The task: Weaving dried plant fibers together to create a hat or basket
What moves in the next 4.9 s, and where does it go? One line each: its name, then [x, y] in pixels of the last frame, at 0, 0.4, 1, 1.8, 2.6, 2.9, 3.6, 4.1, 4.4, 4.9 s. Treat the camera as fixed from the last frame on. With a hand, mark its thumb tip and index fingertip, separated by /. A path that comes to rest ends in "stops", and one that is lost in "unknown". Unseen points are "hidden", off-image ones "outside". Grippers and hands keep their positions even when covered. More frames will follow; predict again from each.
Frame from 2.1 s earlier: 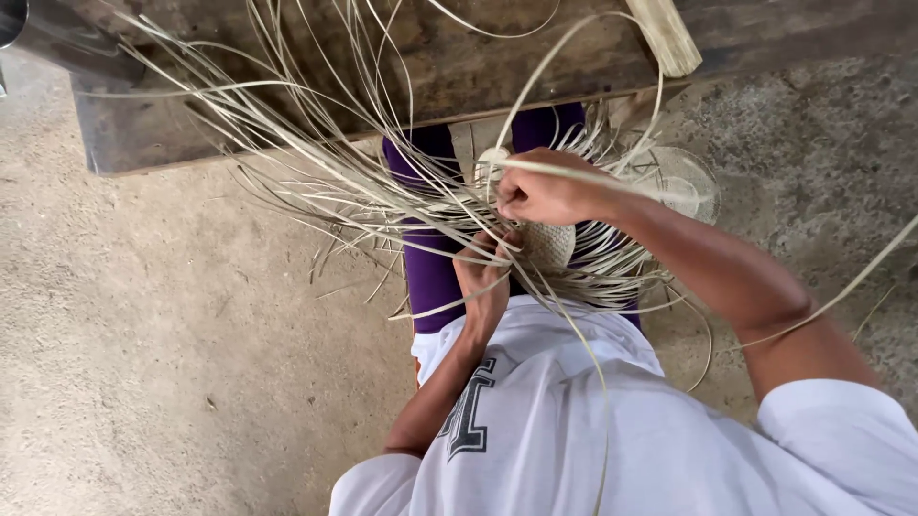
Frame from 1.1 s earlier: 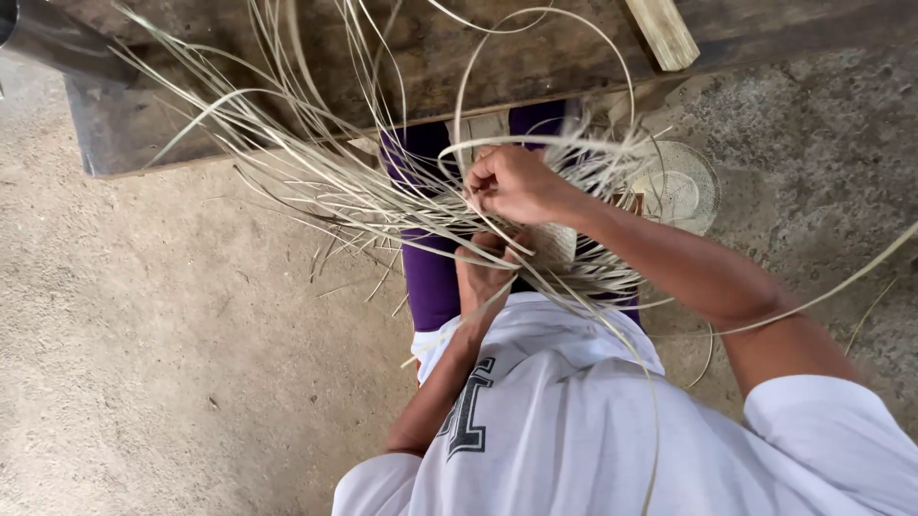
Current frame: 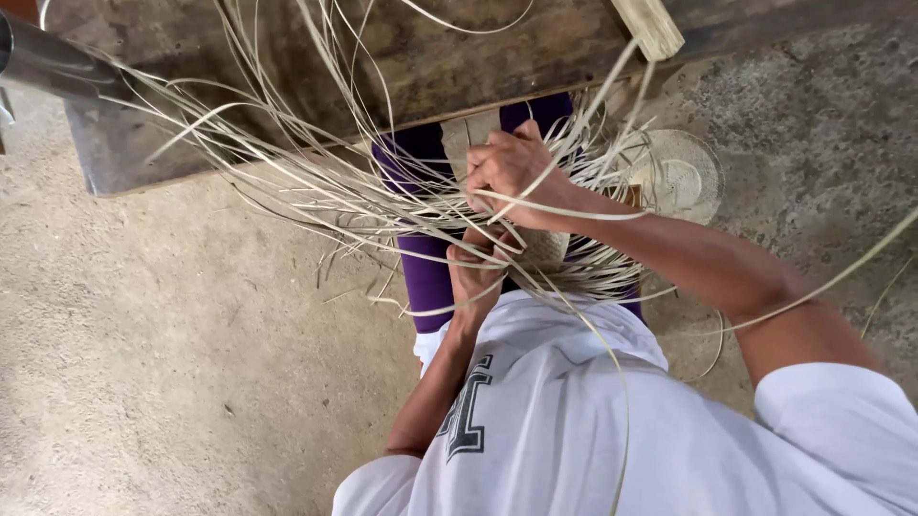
partly woven straw piece with loose fibers: [539, 245] [542, 240] [541, 228] [545, 234] [522, 215] [520, 216] [517, 219] [521, 215] [529, 215] [541, 221]
left hand: [513, 237]/[508, 240] [520, 241]/[515, 257] [511, 234]/[513, 251] [514, 227]/[512, 216] [357, 148]/[358, 142] [362, 148]/[369, 149] [277, 117]/[267, 128] [459, 248]/[452, 247] [480, 235]/[497, 233] [511, 255]/[525, 241]
right hand: [459, 202]/[477, 200] [435, 156]/[441, 146] [536, 261]/[533, 251] [527, 270]/[498, 280] [679, 320]/[678, 347] [672, 242]/[674, 229] [555, 293]/[566, 295] [552, 286]/[570, 295] [568, 283]/[583, 289] [704, 275]/[707, 252]

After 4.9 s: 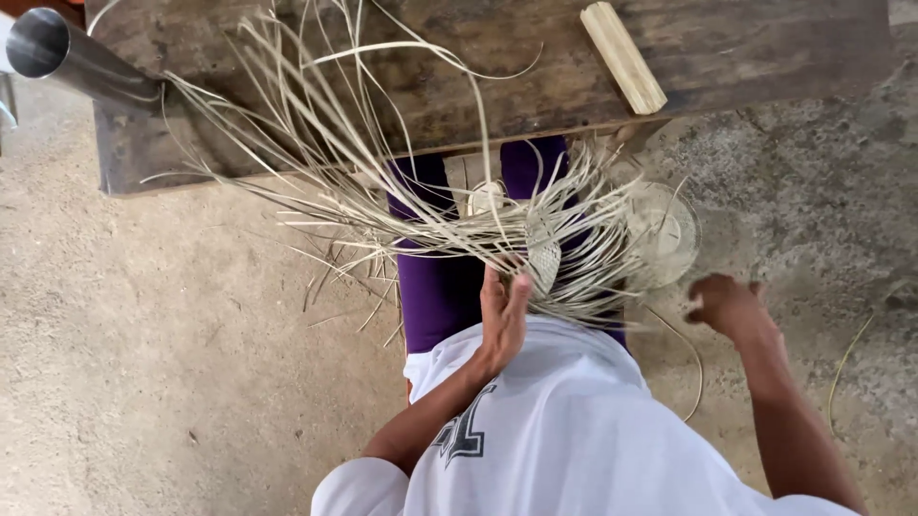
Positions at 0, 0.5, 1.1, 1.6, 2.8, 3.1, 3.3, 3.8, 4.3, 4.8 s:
partly woven straw piece with loose fibers: [539, 249] [546, 242] [548, 224] [547, 230] [551, 239] [537, 238] [540, 223] [536, 242] stops
left hand: [511, 278]/[523, 268] [513, 263]/[509, 256] [527, 257]/[527, 248] [522, 252]/[517, 241] [529, 233]/[519, 223] [515, 241]/[485, 231] [516, 237]/[509, 239] [502, 223]/[490, 253] [369, 102]/[376, 127] [433, 259]/[397, 228]
right hand: [685, 316]/[688, 295] [526, 261]/[518, 263] [515, 259]/[506, 251] [525, 246]/[513, 238] unknown

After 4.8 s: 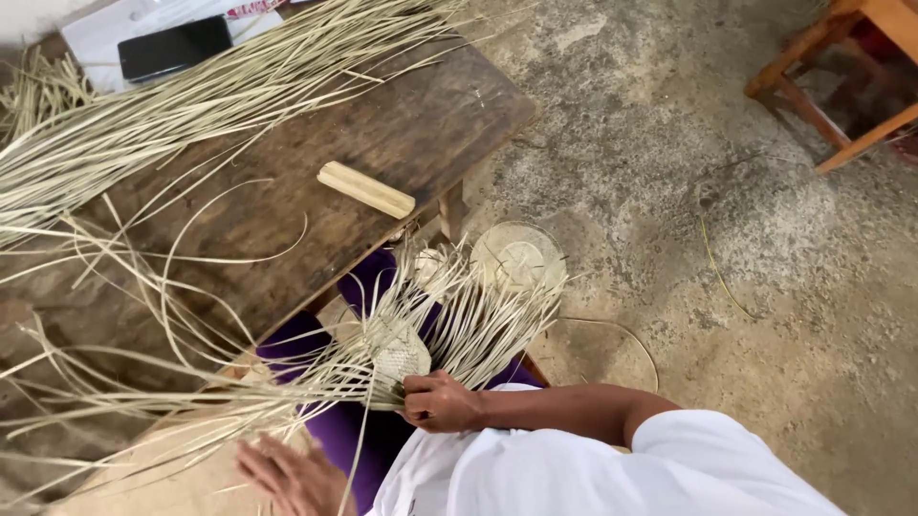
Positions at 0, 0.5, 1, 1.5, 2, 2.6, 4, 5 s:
partly woven straw piece with loose fibers: [394, 357] [393, 360] [388, 365] [384, 352] [384, 348] [387, 353] [378, 365] [383, 385]
left hand: [315, 436]/[269, 431] [354, 412]/[336, 413] [368, 404]/[356, 408] [372, 375]/[361, 375] [340, 391]/[334, 390] [329, 308]/[325, 306] [350, 404]/[356, 407] [362, 402]/[367, 402]
right hand: [400, 407]/[422, 418] [392, 410]/[420, 419] [387, 411]/[417, 419] [384, 409]/[414, 414] [385, 408]/[416, 410] [388, 404]/[413, 408] [385, 412]/[413, 418] [355, 399]/[359, 407]

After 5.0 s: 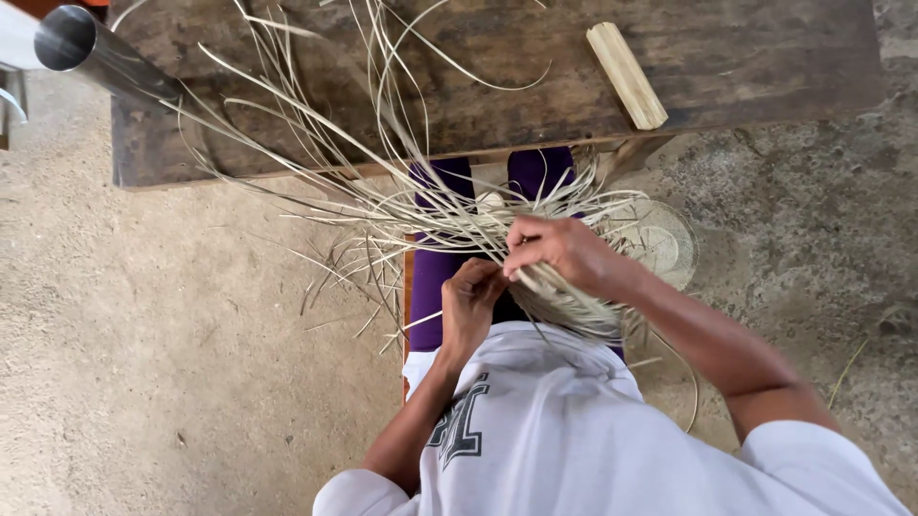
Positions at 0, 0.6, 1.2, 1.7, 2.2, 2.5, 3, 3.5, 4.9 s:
partly woven straw piece with loose fibers: [538, 272] [533, 273] [531, 276] [539, 253] [534, 252] [535, 263] [529, 266] [531, 271] [530, 277]
left hand: [505, 273]/[508, 275] [499, 262]/[500, 267] [496, 272]/[499, 267] [501, 261]/[493, 255] [509, 271]/[508, 272] [504, 274]/[508, 269] [494, 266]/[498, 263] [496, 266]/[502, 265] [494, 265]/[502, 274]
right hand: [514, 268]/[510, 277] [526, 261]/[498, 231] [484, 265]/[499, 258] [513, 283]/[513, 285] [511, 282]/[512, 286] [501, 267]/[513, 270] [500, 273]/[511, 274] [516, 275]/[503, 267] [495, 265]/[503, 250]

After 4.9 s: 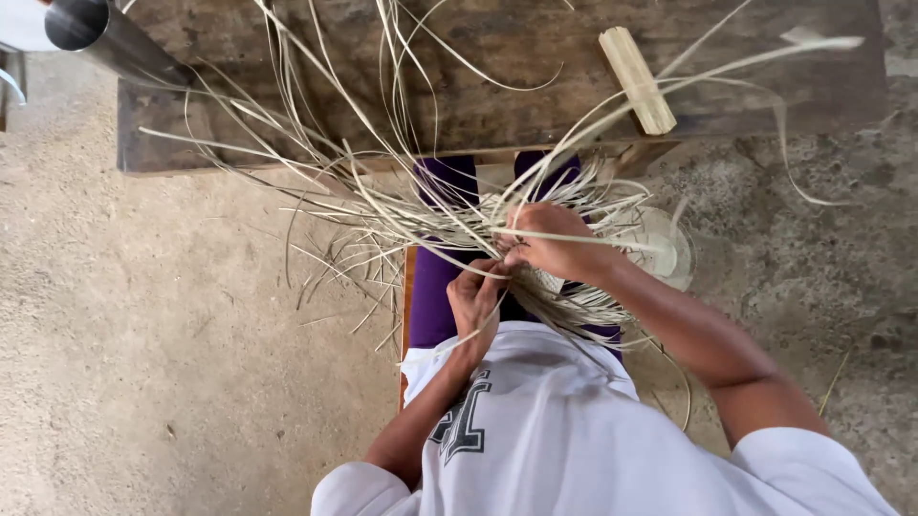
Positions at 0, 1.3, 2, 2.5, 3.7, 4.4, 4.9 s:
left hand: [501, 262]/[509, 271] [506, 260]/[512, 275] [513, 260]/[512, 271] [496, 254]/[504, 264] [514, 252]/[492, 290] [514, 247]/[508, 275] [521, 257]/[518, 269]
right hand: [502, 261]/[511, 247] [499, 263]/[508, 253] [481, 235]/[505, 226] [514, 263]/[521, 250] [502, 231]/[522, 233] [519, 256]/[529, 253] [483, 218]/[495, 217]

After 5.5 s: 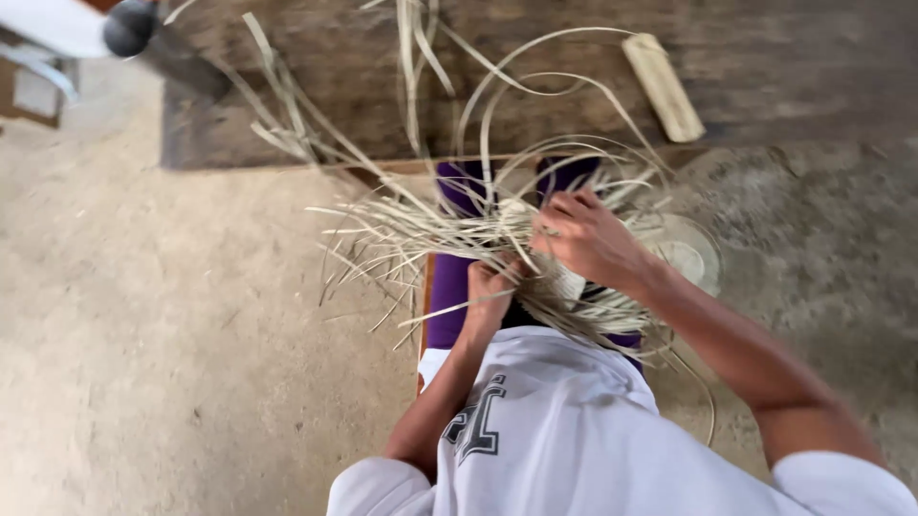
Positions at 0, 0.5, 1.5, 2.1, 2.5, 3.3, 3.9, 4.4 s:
partly woven straw piece with loose fibers: [556, 282] [556, 278] [562, 260] [558, 269] [558, 276] [548, 262] [563, 259] [558, 273]
left hand: [523, 263]/[521, 271] [531, 263]/[526, 276] [545, 282]/[521, 273] [536, 248]/[527, 248] [508, 236]/[497, 234] [377, 155]/[377, 165] [502, 273]/[490, 274] [530, 266]/[540, 275]
right hand: [524, 237]/[556, 246] [524, 244]/[556, 238] [564, 273]/[531, 300] [536, 329]/[526, 315] [566, 333]/[550, 357] [681, 382]/[671, 408] [614, 352]/[624, 345] [534, 307]/[570, 326]

